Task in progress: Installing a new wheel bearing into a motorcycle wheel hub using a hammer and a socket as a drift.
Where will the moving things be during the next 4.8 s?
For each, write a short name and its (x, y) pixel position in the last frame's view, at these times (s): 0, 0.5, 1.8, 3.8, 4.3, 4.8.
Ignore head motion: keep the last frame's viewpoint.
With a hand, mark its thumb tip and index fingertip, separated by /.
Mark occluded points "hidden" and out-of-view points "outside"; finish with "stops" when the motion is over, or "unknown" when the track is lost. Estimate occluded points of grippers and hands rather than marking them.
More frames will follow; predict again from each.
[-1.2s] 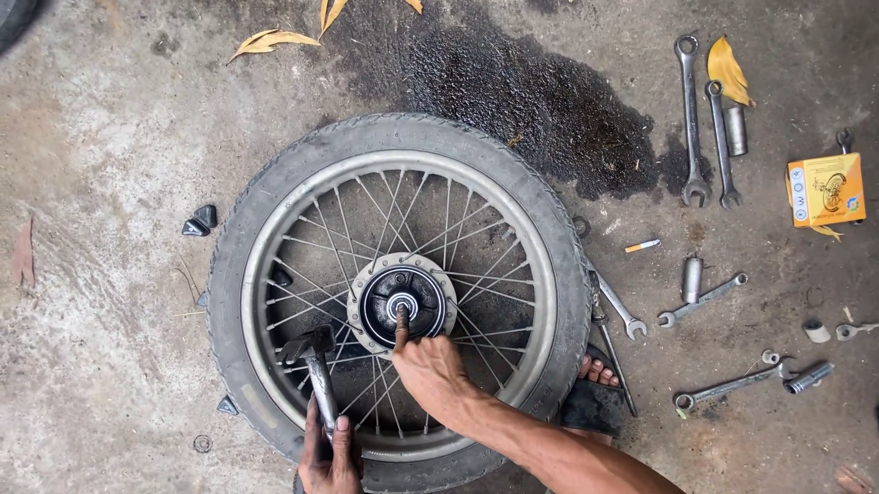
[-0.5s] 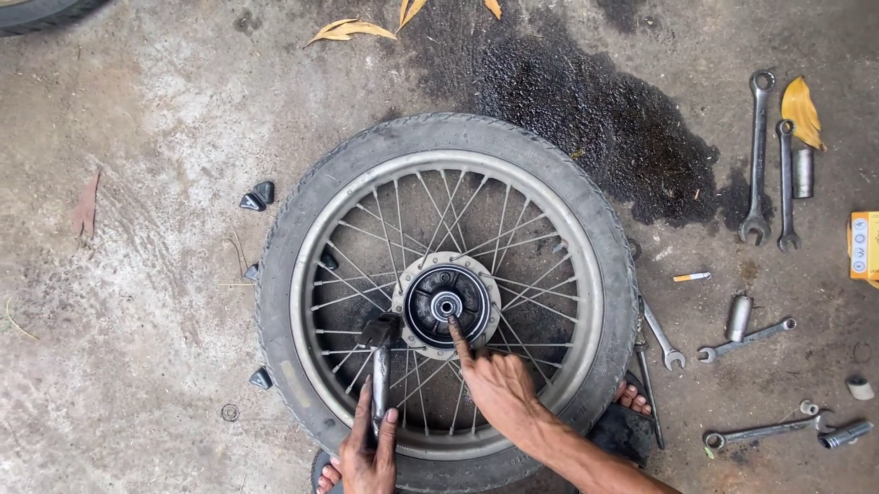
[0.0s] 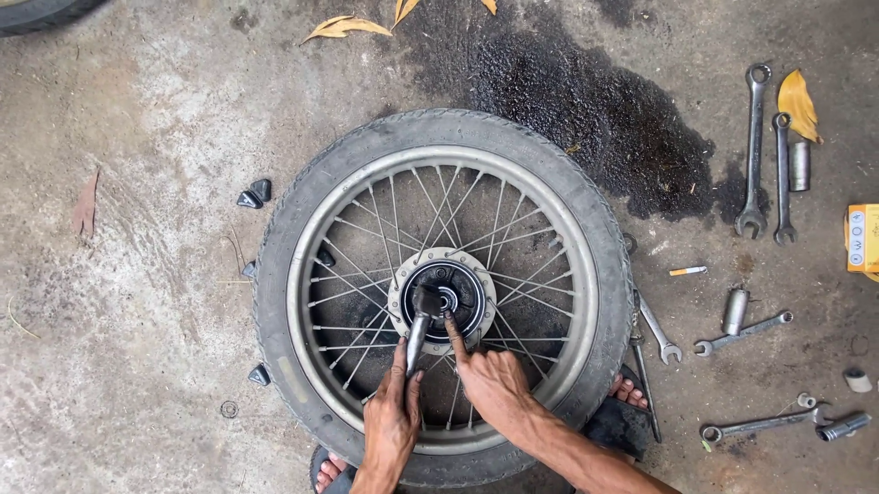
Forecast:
steel socket: hidden hidden (485, 364) (650, 427) (674, 429) (674, 429)
right hand: (472, 362)/(460, 316) (473, 362)/(458, 313) (471, 363)/(476, 319) (661, 424)/(661, 430) outside outside

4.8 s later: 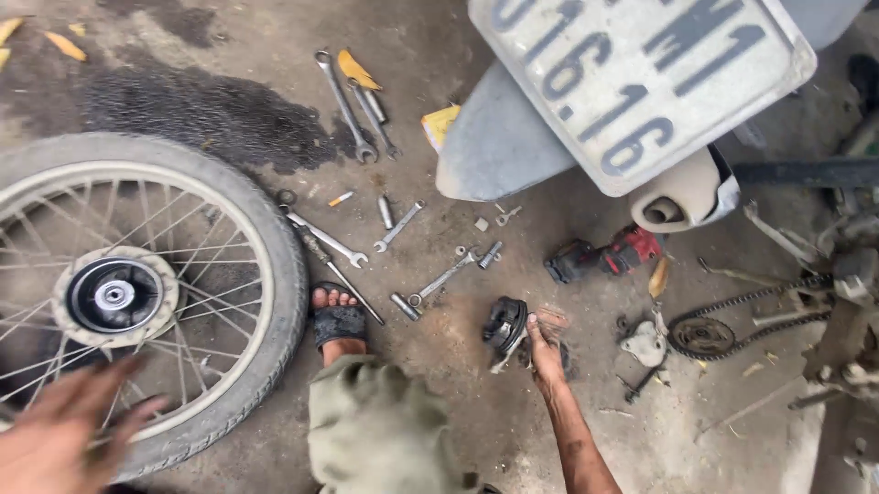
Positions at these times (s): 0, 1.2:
drum brake plate with shoes: (511, 335) (394, 295)
left hand: (151, 413)/(140, 360) (389, 292)/(402, 310)
right hand: (528, 317)/(526, 326) (397, 297)/(408, 299)

